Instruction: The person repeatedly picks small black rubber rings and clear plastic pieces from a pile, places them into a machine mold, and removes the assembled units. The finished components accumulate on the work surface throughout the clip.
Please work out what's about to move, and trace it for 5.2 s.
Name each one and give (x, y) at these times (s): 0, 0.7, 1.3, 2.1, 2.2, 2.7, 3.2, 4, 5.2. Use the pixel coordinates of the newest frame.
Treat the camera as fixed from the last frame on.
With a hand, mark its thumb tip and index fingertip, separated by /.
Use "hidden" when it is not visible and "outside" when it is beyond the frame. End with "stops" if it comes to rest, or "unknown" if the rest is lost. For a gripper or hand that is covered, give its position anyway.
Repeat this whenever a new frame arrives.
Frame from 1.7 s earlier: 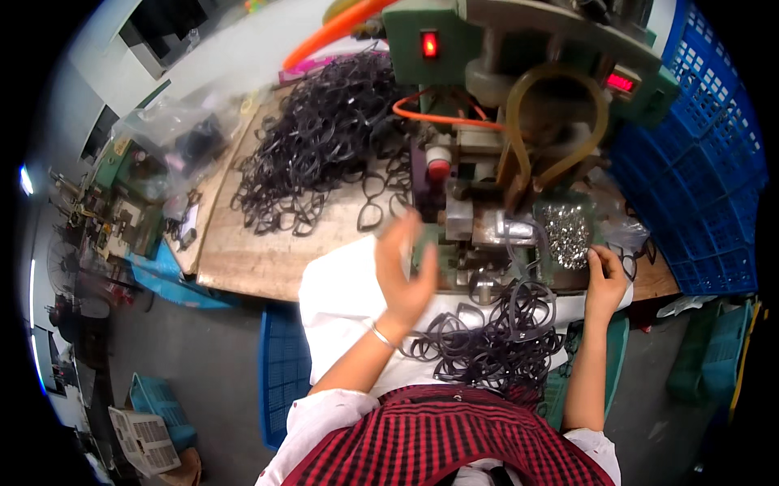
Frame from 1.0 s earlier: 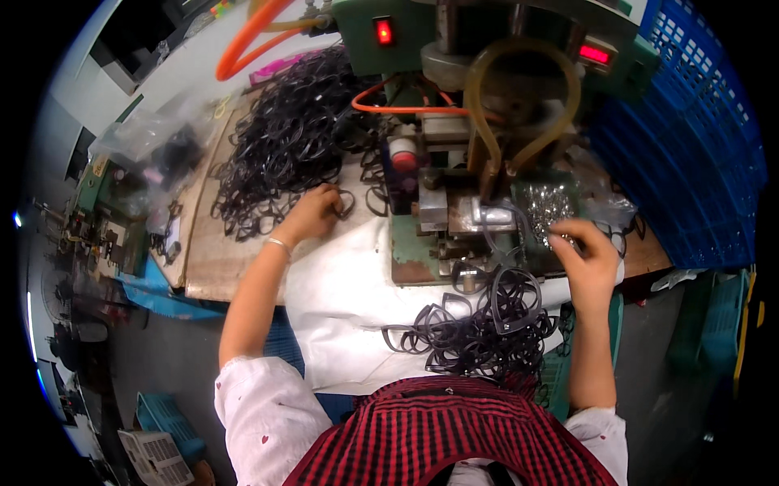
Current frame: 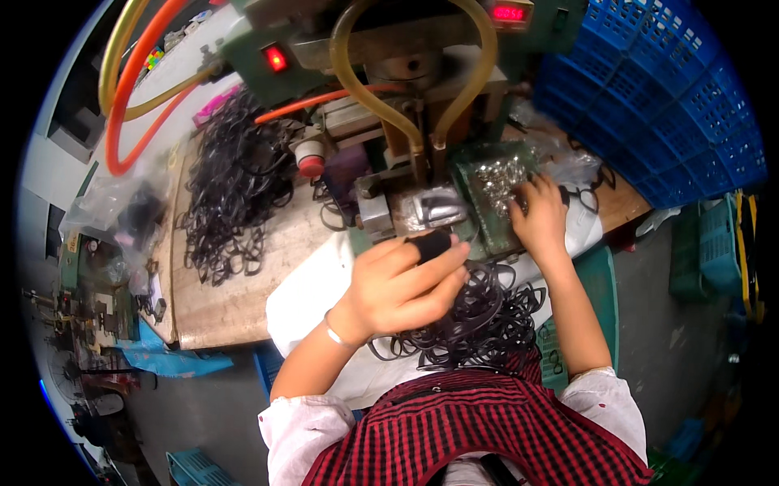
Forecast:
black eyeglass frame: (460, 273) (478, 259) (478, 259) hidden hidden hidden hidden hidden hidden
black eyeglass frame: hidden hidden (320, 223) (269, 149) (287, 172) (466, 268) (461, 270) (455, 273) hidden
black eyeglass frame: hidden hidden hidden hidden hidden hidden hidden (282, 226) (456, 286)
left hand: (450, 276)/(453, 275) (411, 284)/(410, 275) (316, 233)/(321, 213) (271, 170)/(260, 158) (298, 198)/(287, 183) (454, 269)/(450, 276) (325, 246)/(303, 234) (281, 218)/(282, 220) (429, 288)/(432, 288)
right hand: (516, 199)/(521, 187) (515, 184)/(512, 173) (534, 205)/(532, 195) (440, 198)/(453, 154) (447, 220)/(453, 162) (522, 184)/(526, 181) (484, 193)/(484, 187) (470, 194)/(469, 176) (532, 227)/(540, 210)

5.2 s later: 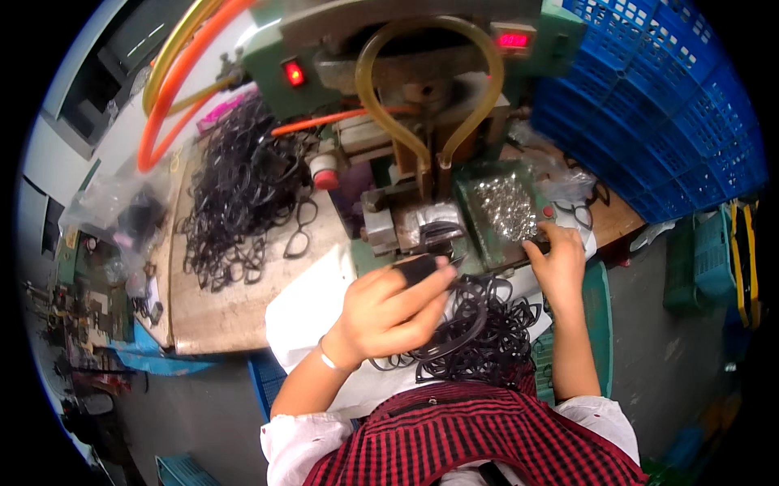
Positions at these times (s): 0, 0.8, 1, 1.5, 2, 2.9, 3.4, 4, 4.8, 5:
black eyeglass frame: (455, 295) (465, 272) (465, 272) (465, 272) (465, 272) hidden hidden hidden hidden hidden
black eyeglass frame: (301, 228) (301, 228) (297, 224) (285, 245) (291, 231) (471, 277) (471, 267) (471, 267) hidden hidden
black eyeglass frame: hidden hidden hidden hidden hidden hidden (242, 268) (250, 261) (327, 253) (461, 291)
left hand: (429, 298)/(433, 297) (342, 272)/(343, 263) (287, 237)/(289, 231) (281, 258)/(276, 243) (282, 232)/(286, 214) (450, 249)/(480, 267) (356, 231)/(330, 215) (245, 261)/(245, 248) (370, 246)/(352, 235) (445, 284)/(447, 283)
right hand: (527, 241)/(534, 225) (529, 210)/(530, 204) (514, 206)/(514, 198) (551, 247)/(552, 238) (440, 207)/(447, 179) (517, 201)/(517, 197) (517, 210)/(518, 204) (524, 235)/(524, 225) (463, 241)/(464, 194) (508, 217)/(514, 202)

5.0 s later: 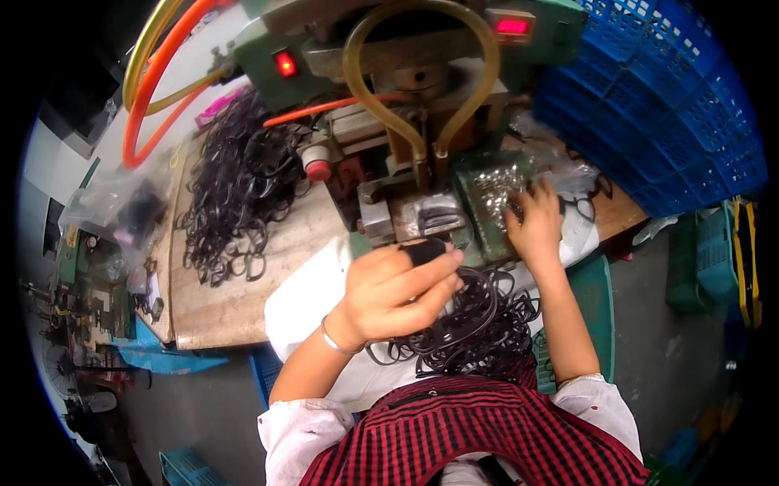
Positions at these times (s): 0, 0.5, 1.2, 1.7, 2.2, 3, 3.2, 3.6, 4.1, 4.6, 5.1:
black eyeglass frame: (460, 286) (471, 264) (466, 265) (466, 265) hidden hidden hidden hidden hidden hidden hidden
black eyeglass frame: hidden hidden hidden (284, 244) (309, 259) (468, 264) (465, 265) (466, 266) (466, 266) hidden hidden
black eyeglass frame: hidden hidden hidden hidden hidden (316, 248) (316, 248) (316, 248) (313, 234) (278, 158) (458, 266)
left hand: (444, 278)/(446, 278) (463, 276)/(460, 272) (267, 220)/(264, 220) (276, 222)/(290, 241) (299, 245)/(332, 259) (453, 236)/(492, 258) (416, 259)/(435, 260) (377, 353)/(380, 340) (308, 248)/(304, 241) (299, 176)/(310, 154) (445, 239)/(479, 262)
right hand: (511, 209)/(517, 194) (522, 187)/(520, 182) (540, 219)/(540, 210) (452, 190)/(456, 161) (443, 216)/(452, 165) (518, 186)/(520, 182) (516, 195)/(519, 190) (507, 192)/(508, 183) (502, 217)/(498, 202) (436, 200)/(445, 161) (511, 203)/(515, 193)

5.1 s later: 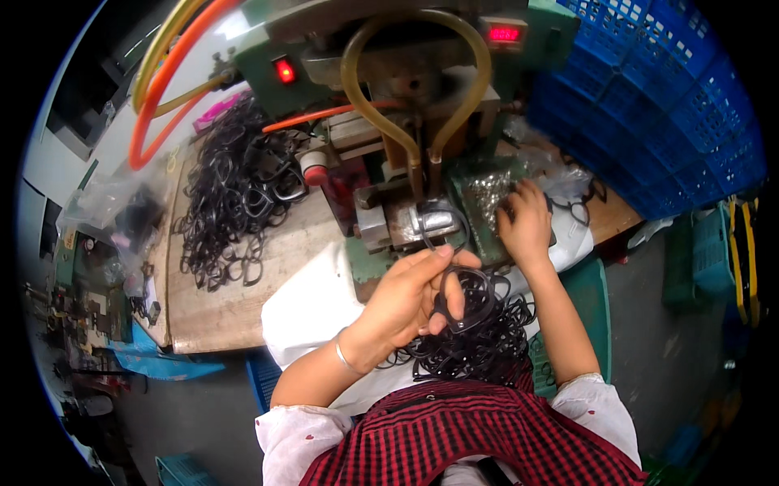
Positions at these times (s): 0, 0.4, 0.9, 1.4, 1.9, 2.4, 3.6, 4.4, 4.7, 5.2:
black eyeglass frame: hidden hidden hidden hidden (258, 198) (445, 304) (468, 263) hidden hidden hidden
black eyeglass frame: hidden hidden hidden hidden hidden (352, 277) (315, 290) (295, 175) (355, 261) (456, 276)
left hand: (442, 243)/(475, 266) (457, 241)/(489, 261) (256, 221)/(257, 205) (274, 245)/(279, 231) (265, 204)/(268, 204) (433, 291)/(434, 293) (329, 261)/(320, 263) (295, 189)/(291, 170) (378, 261)/(371, 259) (439, 276)/(449, 278)
right hand: (507, 208)/(511, 198) (525, 191)/(526, 187) (514, 191)/(515, 180) (533, 235)/(534, 225) (438, 204)/(444, 167) (500, 217)/(503, 198) (501, 197)/(503, 189) (429, 209)/(436, 175) (479, 222)/(479, 190) (490, 208)/(494, 199)

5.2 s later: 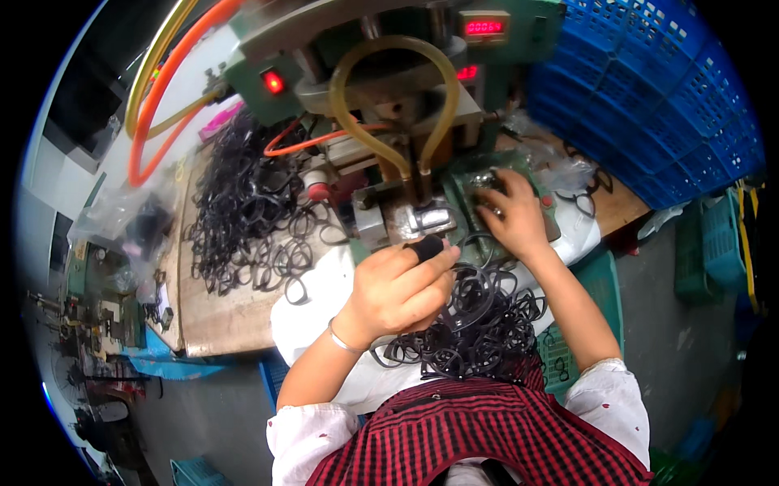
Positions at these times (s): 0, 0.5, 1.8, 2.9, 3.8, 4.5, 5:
black eyeglass frame: (460, 273) (476, 259) hidden hidden hidden hidden hidden
black eyeglass frame: hidden hidden (294, 169) (319, 199) (453, 270) stops
black eyeglass frame: hidden hidden hidden hidden hidden (272, 215) (352, 335)
left hand: (438, 274)/(447, 276) (349, 235)/(317, 215) (298, 180)/(290, 170) (325, 215)/(305, 208) (455, 288)/(456, 276) (278, 227)/(279, 243) (348, 342)/(350, 332)
right hand: (492, 203)/(496, 194) (511, 187)/(509, 182) (426, 202)/(444, 158) (434, 231)/(443, 179) (517, 183)/(514, 176) (513, 203)/(513, 194) (443, 197)/(446, 169)

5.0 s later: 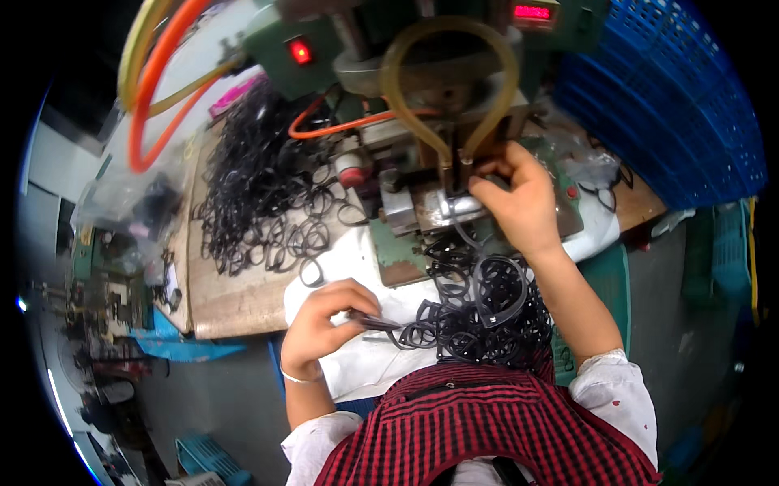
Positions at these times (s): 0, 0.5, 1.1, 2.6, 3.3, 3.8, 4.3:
black eyeglass frame: (371, 322) (364, 233) (263, 212) (482, 258) stops
left hand: (368, 330)/(370, 319) (352, 239)/(373, 223) (289, 192)/(292, 169) (468, 226)/(504, 247) (366, 296)/(350, 306) (493, 264)/(503, 290) (311, 249)/(302, 243)
right hand: (472, 182)/(476, 153) (451, 196)/(466, 156) (534, 179)/(537, 172) (537, 204)/(541, 199) (537, 177)/(538, 169) (540, 165)/(541, 158) (480, 184)/(485, 156)

